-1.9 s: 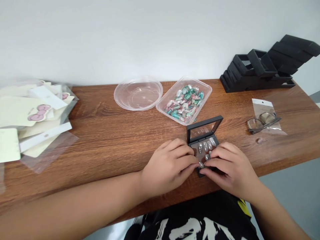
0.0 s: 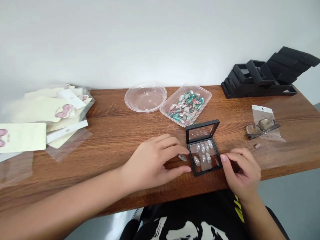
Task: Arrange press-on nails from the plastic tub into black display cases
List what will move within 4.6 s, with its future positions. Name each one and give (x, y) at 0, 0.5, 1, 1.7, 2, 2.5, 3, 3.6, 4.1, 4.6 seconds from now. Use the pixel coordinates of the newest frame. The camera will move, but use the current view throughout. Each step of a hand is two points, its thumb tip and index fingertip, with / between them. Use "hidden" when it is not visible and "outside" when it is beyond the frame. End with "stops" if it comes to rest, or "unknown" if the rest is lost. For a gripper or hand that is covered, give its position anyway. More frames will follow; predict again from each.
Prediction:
silver press-on nail: (182, 158) (182, 158) (182, 158) (185, 154) (185, 150) (210, 172) (207, 161) (218, 131) (193, 144) (193, 144)
left hand: (188, 167)/(186, 155) (184, 158)/(186, 152) (187, 163)/(188, 153) (188, 160)/(189, 152) (183, 156)/(187, 154) (207, 181)/(211, 185) (209, 169)/(211, 170) (194, 162)/(198, 158) (195, 158)/(195, 148) (197, 160)/(195, 147)
right hand: (224, 156)/(224, 160) (226, 160)/(226, 167) (226, 163)/(225, 170) (223, 164)/(225, 170) (222, 164)/(223, 170) (218, 175)/(216, 168) (212, 164)/(207, 164) (220, 131)/(216, 132) (197, 146)/(192, 146) (196, 147)/(191, 146)

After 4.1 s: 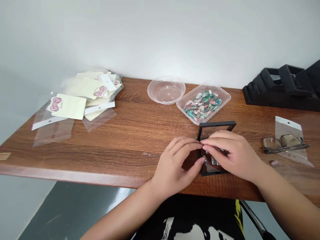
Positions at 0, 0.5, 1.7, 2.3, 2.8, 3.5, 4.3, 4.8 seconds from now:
left hand: (202, 158)/(204, 148) (204, 161)/(204, 147) (204, 159)/(204, 143) (211, 163)/(213, 148) (211, 165)/(215, 147) (212, 166)/(214, 149) (205, 160)/(209, 158) (205, 158)/(207, 153)
right hand: (207, 146)/(201, 145) (205, 147)/(200, 146) (218, 146)/(209, 144) (222, 146)/(215, 140) (221, 145)/(217, 140) (222, 145)/(219, 138) (218, 142)/(216, 136) (222, 155)/(223, 153)

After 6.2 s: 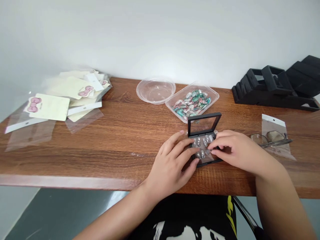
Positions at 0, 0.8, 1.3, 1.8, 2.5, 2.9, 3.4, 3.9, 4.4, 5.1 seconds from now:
left hand: (195, 158)/(199, 151) (193, 160)/(200, 154) (197, 160)/(201, 159) (199, 157)/(198, 156) (200, 153)/(197, 152) (203, 158)/(201, 152) (200, 157)/(201, 158) (199, 161)/(200, 162) (200, 160)/(203, 158) (201, 160)/(204, 157)
right hand: (213, 149)/(209, 152) (212, 148)/(205, 157) (211, 150)/(205, 150) (208, 154)/(202, 146) (208, 152)/(203, 147) (209, 152)/(201, 147) (210, 154)/(204, 152) (212, 154)/(208, 149) (211, 152)/(216, 154) (207, 151)/(207, 152)

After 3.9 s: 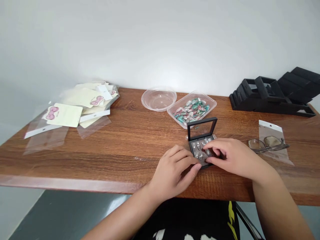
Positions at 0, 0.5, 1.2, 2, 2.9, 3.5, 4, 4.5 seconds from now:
left hand: (198, 164)/(199, 166) (199, 164)/(201, 162) (200, 164)/(202, 161) (196, 159)/(189, 169) (199, 162)/(201, 164) stops
right hand: (210, 158)/(206, 153) (210, 156)/(214, 158) (206, 155)/(205, 157) (207, 155)/(200, 149) (209, 155)/(203, 152) (210, 158)/(207, 153) (210, 149)/(208, 149) (211, 148)/(205, 141)

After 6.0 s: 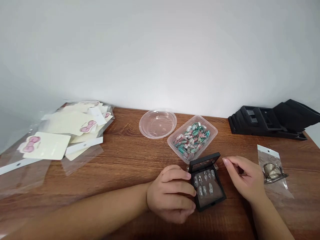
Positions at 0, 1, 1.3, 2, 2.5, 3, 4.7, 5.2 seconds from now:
glittery silver press-on nail: hidden hidden hidden (200, 133) (212, 121) (258, 124) (198, 229) (209, 229)
left hand: (192, 205)/(193, 206) (192, 217)/(191, 217) (194, 213)/(193, 214) (194, 211)/(194, 212) (194, 215)/(193, 213) (192, 212)/(194, 215) (196, 227)/(199, 231) (198, 228)/(196, 219)
right hand: (227, 160)/(224, 166) (199, 152)/(198, 154) (186, 146)/(187, 146) (199, 135)/(203, 136) (213, 125)/(212, 127) (253, 124)/(257, 138) unknown

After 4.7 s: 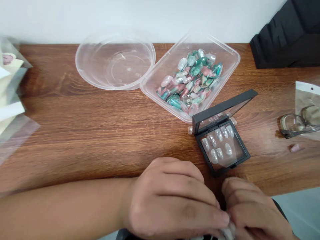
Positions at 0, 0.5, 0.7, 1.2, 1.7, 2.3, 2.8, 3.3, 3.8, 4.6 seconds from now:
glittery silver press-on nail: (229, 231) (246, 222) (252, 219) (262, 167) (251, 156) (242, 146) (239, 146) (238, 146) (235, 144) (231, 147)
shiny silver press-on nail: hidden (226, 214) (223, 208) (220, 190) (219, 178) (218, 179) (220, 181) (222, 185) stops
left hand: (229, 237)/(229, 228) (226, 221)/(220, 211) (222, 216)/(221, 208) (219, 198)/(224, 190) (219, 190)/(222, 181) (218, 192)/(222, 182) (219, 191)/(227, 184) (219, 195)/(228, 190) (221, 199)/(228, 193) (218, 196)/(228, 191)

